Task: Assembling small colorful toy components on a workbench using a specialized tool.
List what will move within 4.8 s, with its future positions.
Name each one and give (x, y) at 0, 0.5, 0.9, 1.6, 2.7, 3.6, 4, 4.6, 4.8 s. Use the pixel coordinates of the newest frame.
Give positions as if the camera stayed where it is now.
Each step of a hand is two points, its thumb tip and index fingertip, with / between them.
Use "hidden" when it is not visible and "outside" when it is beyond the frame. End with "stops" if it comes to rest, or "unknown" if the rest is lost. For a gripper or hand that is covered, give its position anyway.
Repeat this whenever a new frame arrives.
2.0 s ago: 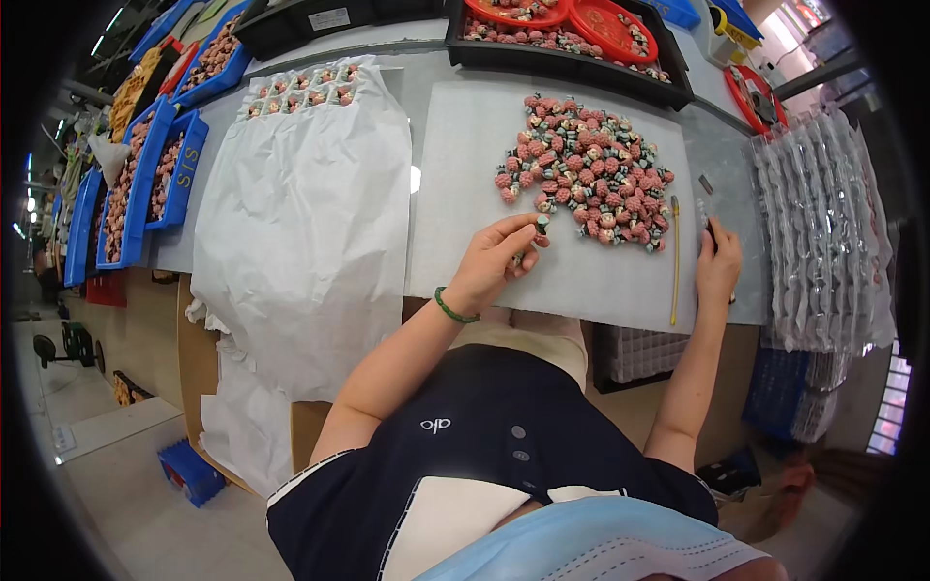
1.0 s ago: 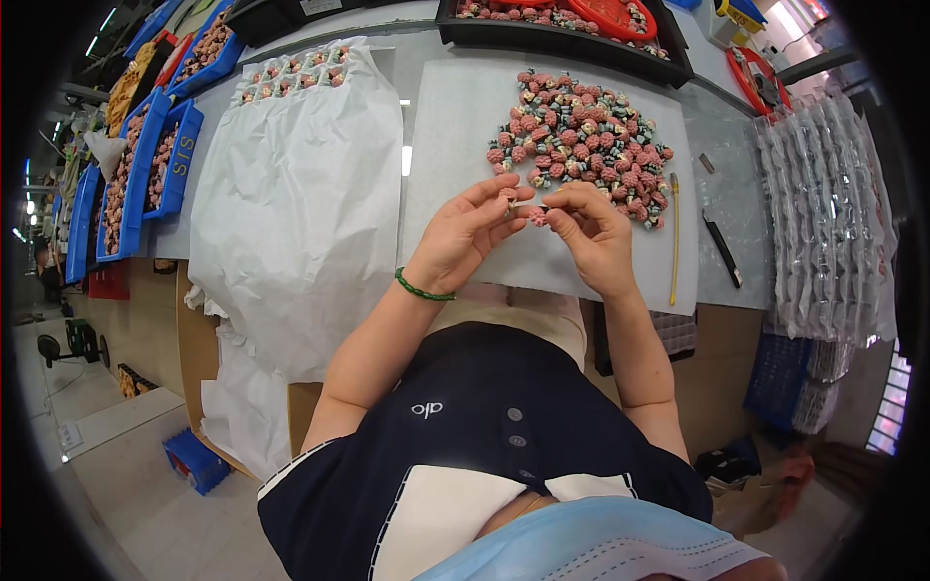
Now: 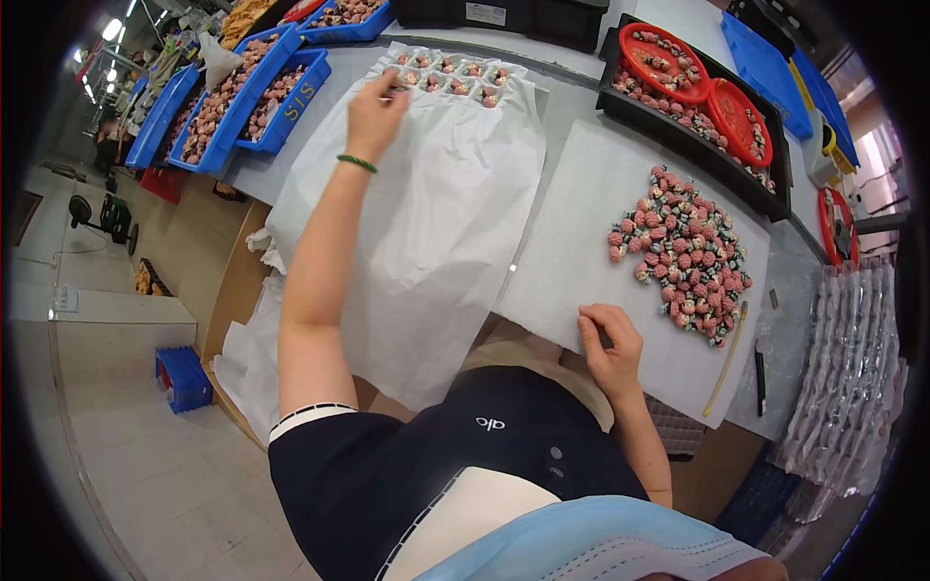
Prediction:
pink-headed toy figurine: hidden hidden hidden hidden (638, 311) (627, 296) (626, 300) (624, 306) (635, 287)
pink-headed toy figurine: hidden hidden hidden hidden hidden (656, 303) (646, 312) (648, 311) (648, 320)
left hand: (405, 93)/(400, 77) (392, 85)/(374, 78) (429, 88)/(405, 77) (675, 332)/(686, 309) (641, 299)/(647, 297) (628, 289)/(637, 281) (643, 300)/(649, 299) (640, 296)/(649, 289) (642, 292)/(649, 281)
right hand: (588, 317)/(589, 308) (586, 285)/(588, 279) (631, 289)/(634, 280) (716, 291)/(730, 275) (645, 324)/(646, 315) (657, 310)/(659, 294) (655, 320)/(651, 308) (648, 326)/(663, 311) (653, 326)/(664, 314)

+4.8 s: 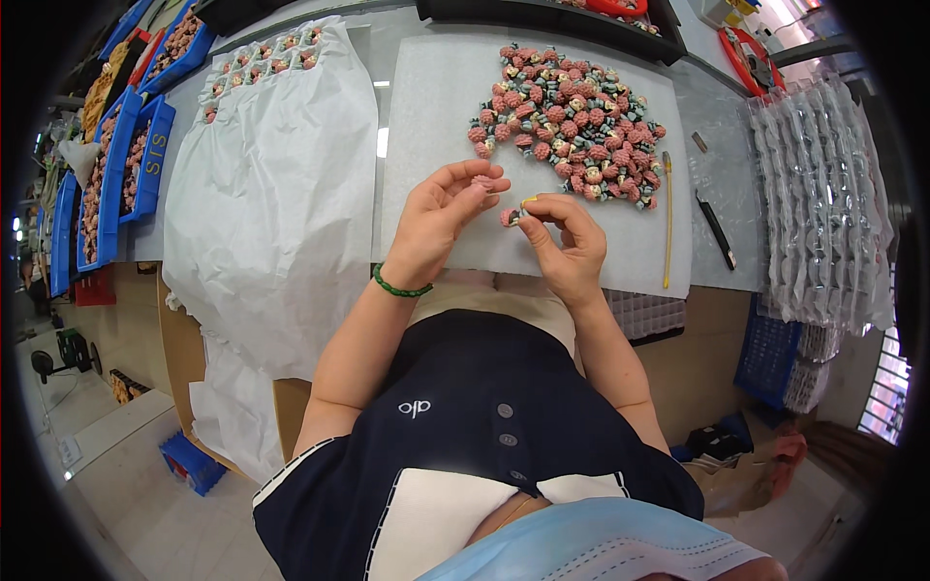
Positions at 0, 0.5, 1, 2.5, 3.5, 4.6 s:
wooden stick tool with yellow ends: (668, 219) (668, 219) (668, 219) (668, 219) (668, 219) (679, 245)
pink-headed toy figurine: (481, 183) (473, 216) (197, 106) (226, 108) stops
pink-headed toy figurine: (511, 218) (471, 210) (184, 104) hidden hidden hidden
pink-headed toy figurine: hidden hidden hidden (521, 188) (468, 185) (475, 188)
left hand: (482, 185)/(494, 168) (476, 232)/(476, 181) (199, 102)/(188, 96) (508, 182)/(520, 167) (455, 181)/(473, 163) (461, 185)/(476, 167)
right hand: (524, 222)/(532, 202) (491, 218)/(490, 207) (451, 218)/(454, 215) (551, 195)/(547, 175) (495, 150)/(492, 128) (677, 185)/(688, 155)

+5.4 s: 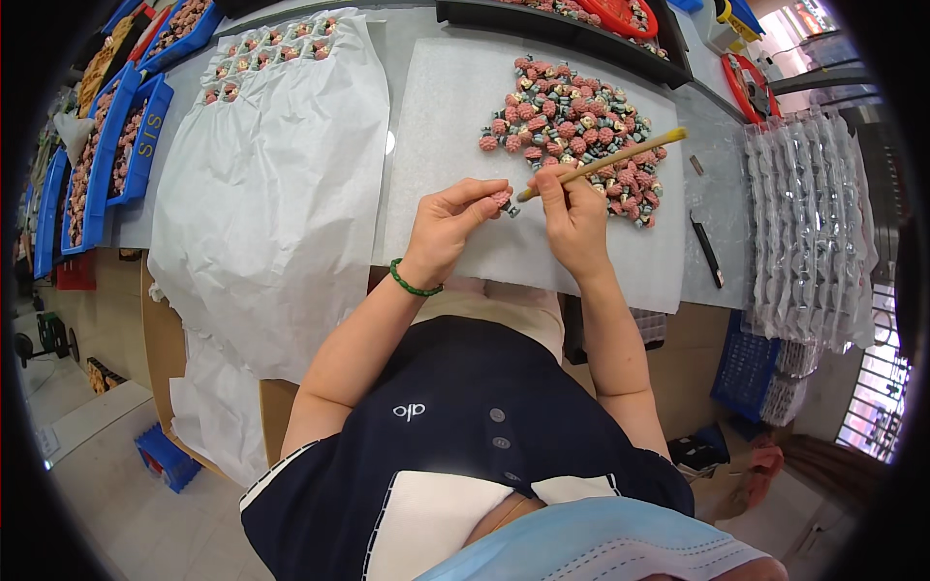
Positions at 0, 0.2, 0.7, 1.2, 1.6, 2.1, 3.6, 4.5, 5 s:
wooden stick tool with yellow ends: (599, 164) (591, 214) (537, 200) (560, 259) (549, 266) (554, 268) (558, 279) (587, 264) (587, 272)
pink-headed toy figurine: (504, 203) (489, 198) (449, 222) (458, 217) (465, 213) (474, 209) hidden (281, 71) (281, 71)
pink-headed toy figurine: (488, 142) (488, 142) (504, 138) (503, 196) (511, 204) (510, 212) hidden hidden hidden
pink-headed toy figurine: hidden hidden hidden hidden hidden hidden hidden (553, 110) (561, 183)
left hand: (494, 203)/(506, 185) (476, 192)/(491, 176) (457, 191)/(466, 180) (484, 200)/(500, 194) (494, 209)/(508, 195) (493, 218)/(502, 188) (250, 81)/(228, 79) (544, 123)/(545, 114) (554, 182)/(565, 161)
right hand: (546, 173)/(536, 178) (543, 162)/(542, 166) (494, 149)/(508, 150) (515, 210)/(541, 203) (512, 224)/(538, 218) (514, 227)/(544, 219) (518, 224)/(535, 223) (568, 214)/(587, 214) (571, 216)/(586, 215)

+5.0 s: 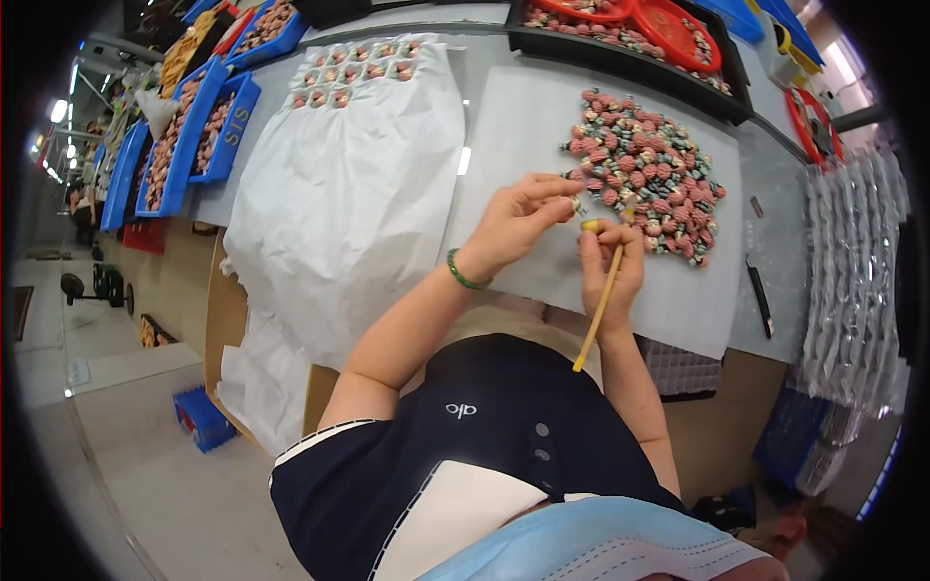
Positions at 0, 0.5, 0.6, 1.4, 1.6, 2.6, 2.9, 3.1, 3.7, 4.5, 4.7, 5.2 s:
wooden stick tool with yellow ends: (606, 290) (595, 266) (595, 265) (614, 275) (614, 276) (592, 270) (598, 273) (600, 273) (617, 274) (604, 284) (607, 281) (573, 261)
pink-headed toy figurine: (575, 205) (572, 212) (570, 210) hidden hidden hidden (549, 209) (550, 206) (531, 214) (529, 207) (527, 205) hidden
pink-headed toy figurine: hidden (571, 165) (571, 165) (573, 169) (572, 173) (568, 215) (572, 216) (573, 213) (558, 216) (562, 206) (561, 204) (570, 217)
left hand: (568, 203)/(581, 185) (562, 207)/(572, 196) (560, 206)/(572, 192) (578, 178)/(577, 154) (576, 182)/(580, 159) (559, 211)/(570, 202) (567, 217)/(577, 195) (568, 216)/(577, 198) (554, 222)/(560, 203) (554, 204)/(559, 196) (554, 201)/(557, 196) (557, 210)/(568, 196)
right hand: (588, 236)/(601, 235) (574, 222)/(595, 221) (571, 223)/(595, 221) (608, 224)/(611, 212) (601, 227)/(611, 216) (570, 229)/(595, 223) (576, 231)/(602, 225) (584, 227)/(602, 220) (592, 230)/(580, 227) (566, 241)/(562, 238) (566, 237)/(562, 236) (579, 228)/(595, 220)

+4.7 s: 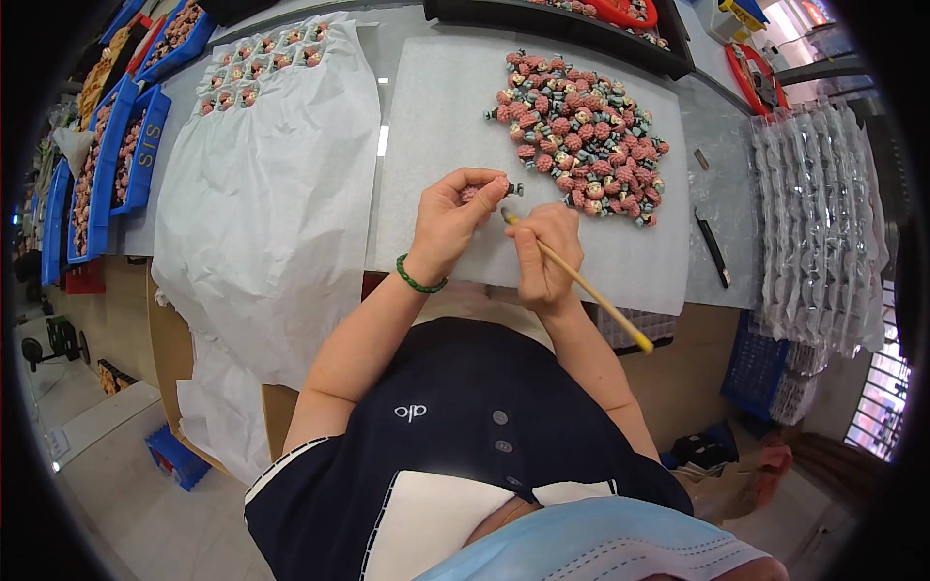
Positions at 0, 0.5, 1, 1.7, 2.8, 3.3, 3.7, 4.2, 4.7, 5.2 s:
wooden stick tool with yellow ends: (574, 276) (530, 254) (527, 252) (557, 299) (602, 275) (600, 285) (609, 286) (627, 238) (806, 100) (763, 40)
pink-headed toy figurine: (509, 187) (519, 200) (506, 199) (263, 78) (270, 89) stops
pink-headed toy figurine: hidden hidden hidden hidden hidden hidden hidden (505, 164) (546, 112) (566, 69)
left hand: (501, 185)/(504, 178) (506, 197)/(518, 178) (502, 212)/(515, 186) (253, 93)/(245, 88) (618, 73)/(608, 59) (584, 105)/(576, 92) (476, 146)/(481, 127) (507, 188)/(513, 155) (539, 132)/(549, 98) (564, 82)/(565, 56)
right hand: (521, 229)/(515, 228) (535, 215)/(553, 204) (523, 215)/(540, 201) (541, 230)/(519, 211) (593, 210)/(574, 198) (590, 220)/(569, 207) (602, 226)/(571, 202) (600, 180)/(606, 167) (790, 72)/(780, 72) (762, 30)/(764, 37)

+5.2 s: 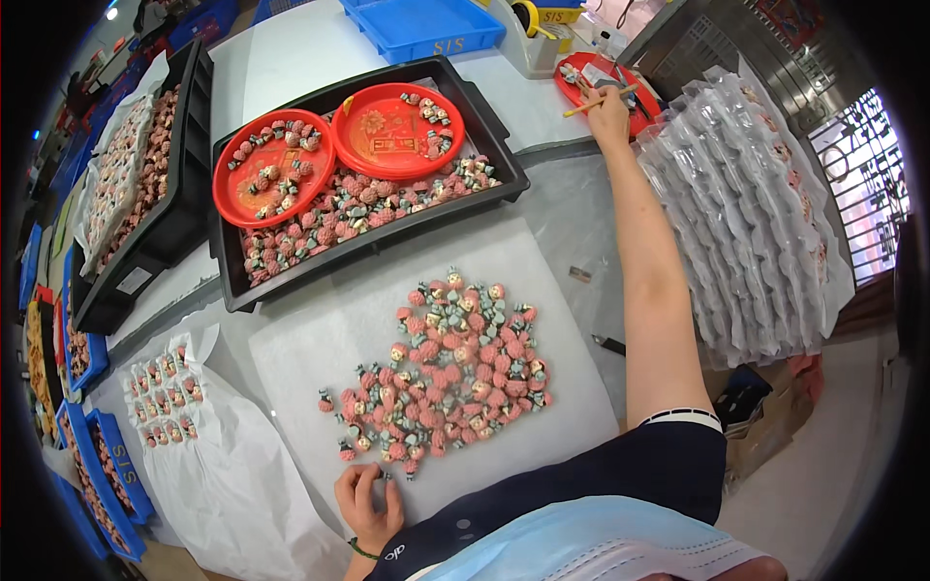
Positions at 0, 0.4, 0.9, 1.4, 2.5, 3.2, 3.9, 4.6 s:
wooden stick tool with yellow ends: (602, 99) (625, 78) (608, 71) (618, 66) outside outside outside outside
pink-headed toy figurine: (381, 474) (383, 446) (381, 438) (386, 483) outside outside outside hidden
left hand: (387, 484)/(372, 468) (388, 455)/(371, 439) (387, 447)/(370, 433) (391, 491)/(374, 479) outside outside outside outside
right hand: (595, 86)/(601, 91) (610, 63)/(611, 68) (589, 70)/(593, 81) (603, 55)/(597, 66) outside outside outside outside

